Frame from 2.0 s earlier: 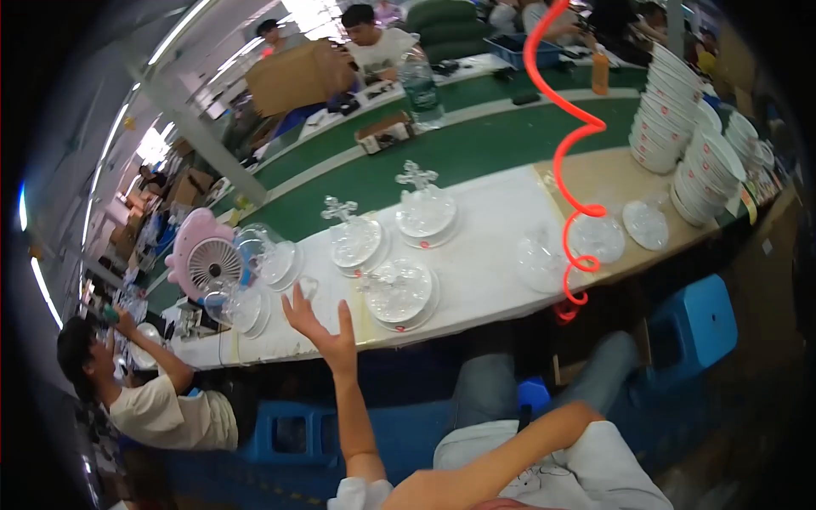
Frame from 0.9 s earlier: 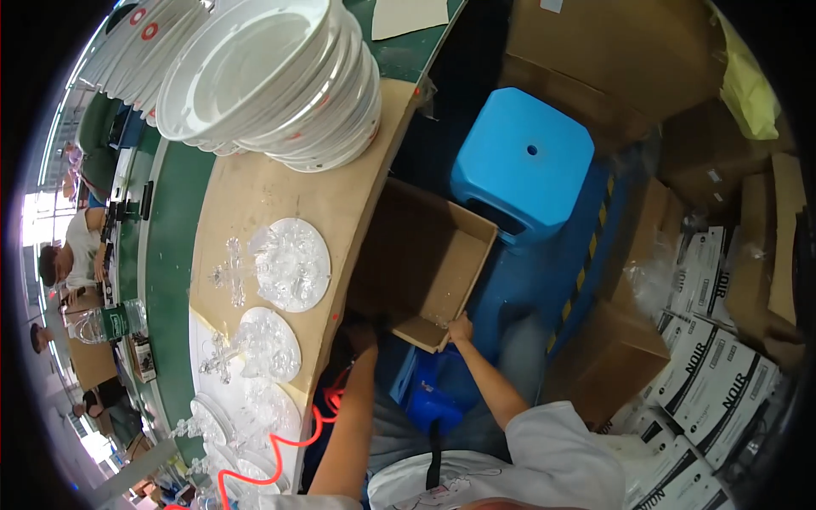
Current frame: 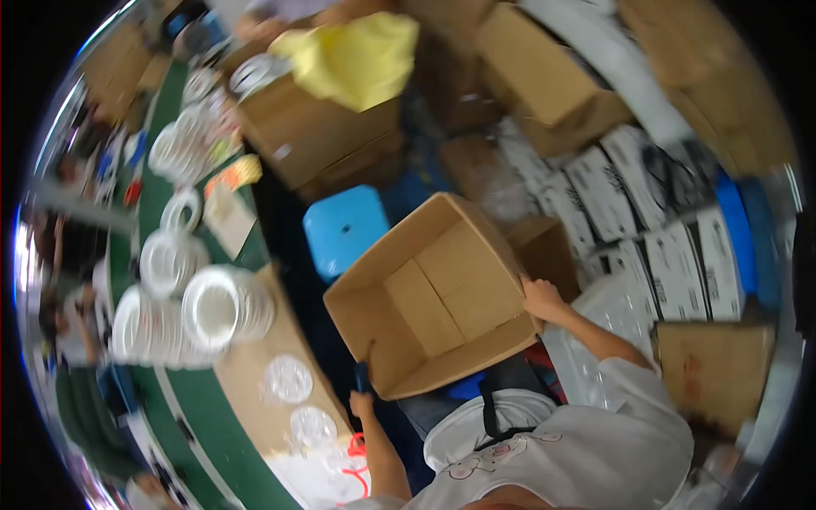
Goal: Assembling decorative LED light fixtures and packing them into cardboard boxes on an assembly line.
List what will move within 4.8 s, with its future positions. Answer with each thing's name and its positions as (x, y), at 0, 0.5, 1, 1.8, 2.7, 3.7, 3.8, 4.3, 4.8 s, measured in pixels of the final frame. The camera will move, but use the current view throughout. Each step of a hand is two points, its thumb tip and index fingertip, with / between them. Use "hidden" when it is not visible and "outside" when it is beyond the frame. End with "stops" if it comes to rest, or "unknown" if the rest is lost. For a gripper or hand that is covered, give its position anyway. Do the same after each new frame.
large empty cardboard box: (431, 296) (584, 285) (642, 368) hidden hidden hidden hidden hidden hidden
left hand: (364, 392)/(356, 393) (345, 380)/(337, 377) (449, 344)/(450, 334) (713, 209)/(698, 137) (660, 135)/(645, 77) (653, 16)/(644, 7) (656, 20)/(647, 7) (664, 77)/(664, 44) (558, 185)/(578, 178)
right hand: (526, 298)/(523, 279) (638, 350)/(642, 330) outside unknown

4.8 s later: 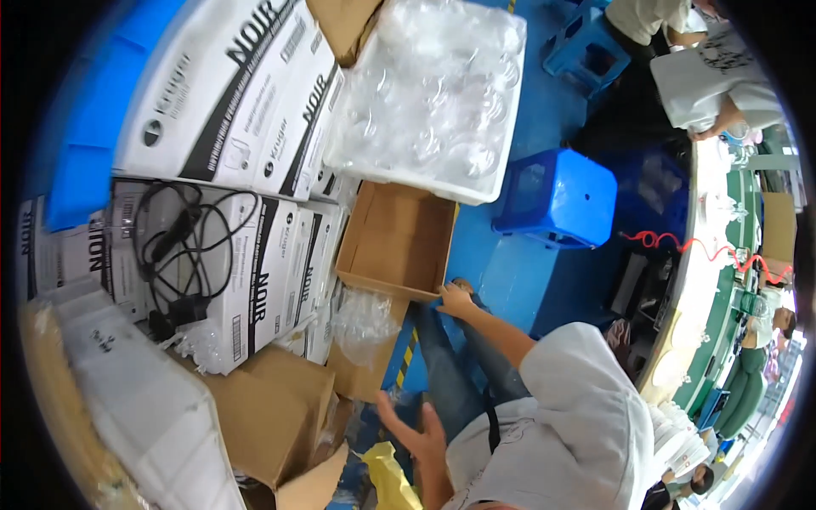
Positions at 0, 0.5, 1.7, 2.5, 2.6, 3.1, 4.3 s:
small empty cardboard box: (398, 240) (396, 234) (632, 448) hidden hidden hidden hidden
left hand: (422, 406)/(382, 395) (385, 382)/(361, 374) (486, 397)/(462, 340) unknown
right hand: (438, 311)/(440, 289) (432, 291)/(434, 290) outside unknown

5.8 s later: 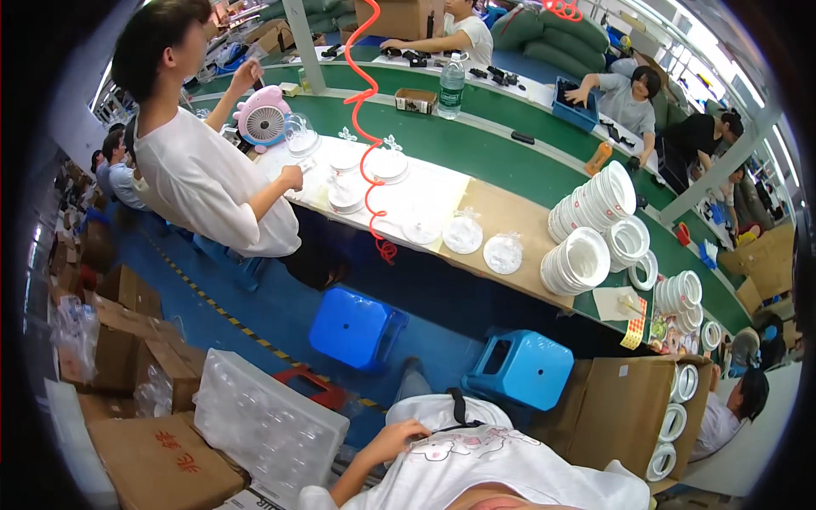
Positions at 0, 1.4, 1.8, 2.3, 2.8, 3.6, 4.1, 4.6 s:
white plastic ring base: (585, 256) (585, 256) (584, 253) (557, 182) (449, 212) (376, 236) (410, 161) (426, 152)
clear plastic cross ornament: (420, 227) (420, 227) (420, 227) (420, 227) (420, 227) (414, 221) (476, 155) (461, 148)
left hand: (416, 446)/(428, 436) (431, 268)/(429, 262) (444, 256)/(443, 248) (439, 210)/(439, 199) (420, 218)/(430, 216) (377, 257)/(364, 245) (403, 182)/(385, 169) (429, 177)/(415, 162)
right hand: (512, 441)/(512, 441) (583, 267)/(591, 257) (576, 279)/(576, 272) (591, 211)/(591, 204) (463, 191)/(451, 195) (421, 216)/(427, 213) (508, 156)/(507, 158) (493, 153)/(493, 155)

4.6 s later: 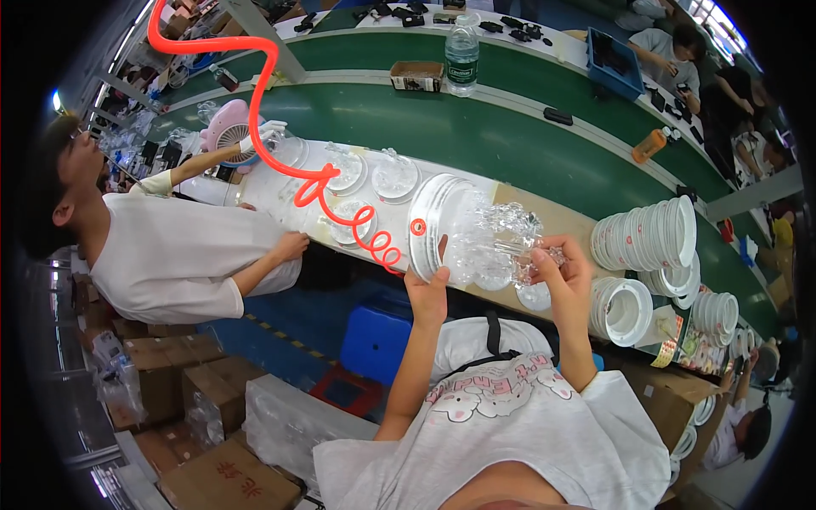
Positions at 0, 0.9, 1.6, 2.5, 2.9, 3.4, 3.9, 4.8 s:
white plastic ring base: (440, 229) (435, 228) (443, 228) (467, 232) (469, 233) (449, 237) (441, 232) (441, 218)
clear plastic cross ornament: (491, 238) (475, 233) (481, 234) (468, 229) (470, 230) (448, 234) (440, 229) (439, 214)
left hand: (446, 266)/(426, 234) (426, 266)/(423, 234) (437, 278)/(433, 243) (413, 255)/(438, 224) (432, 253)/(441, 235) (435, 266)/(437, 261) (439, 253)/(443, 261) (439, 245)/(438, 258)
right hand: (539, 252)/(538, 247) (522, 242)/(522, 235) (525, 239)/(526, 234) (518, 220)/(525, 194) (507, 228)/(506, 207) (473, 224)/(469, 206) (458, 216)/(452, 204) (463, 201)/(454, 190)

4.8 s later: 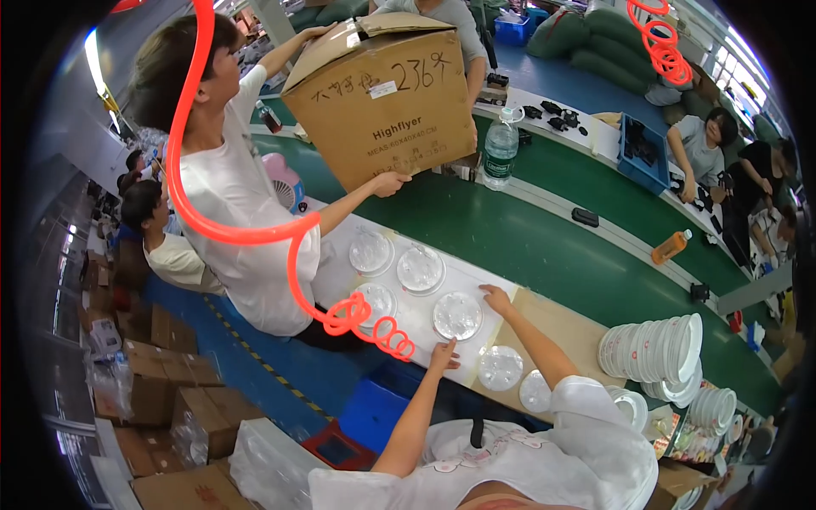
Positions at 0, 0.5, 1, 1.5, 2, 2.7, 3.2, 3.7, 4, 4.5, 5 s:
Highflyer cardboard box of parts: (385, 102) (385, 102) (385, 102) (385, 102) (385, 102) (385, 102) (385, 102) (385, 102) (385, 102) outside outside
left hand: (455, 337)/(452, 347) (383, 416)/(392, 418) (395, 489)/(405, 490) (372, 474)/(382, 472) (330, 476)/(341, 473) outside outside outside outside outside outside
right hand: (485, 297)/(478, 285) outside outside outside unknown

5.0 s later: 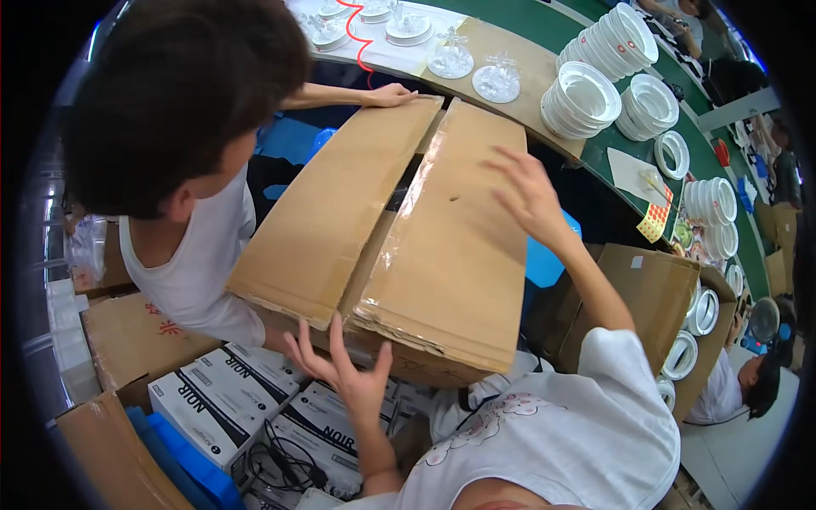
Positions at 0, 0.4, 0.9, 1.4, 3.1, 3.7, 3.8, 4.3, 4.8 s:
Highflyer cardboard box of parts: (389, 236) (405, 230) (453, 186) (453, 183) (448, 171) (431, 164) stops
left hand: (380, 339)/(333, 319) (375, 264)/(360, 239) (434, 266)/(426, 246) (385, 355)/(380, 352) (414, 237)/(423, 228) (392, 254)/(393, 247) (417, 274)/(423, 270) (299, 221)/(299, 223) (356, 199)/(338, 188)
right hand: (500, 184)/(494, 163) (399, 203)/(409, 191) (481, 262)/(487, 252) (509, 288)/(510, 286) (424, 212)/(426, 208) (470, 266)/(473, 267) (424, 271)/(425, 271) (495, 300)/(499, 300) (520, 359)/(522, 359)

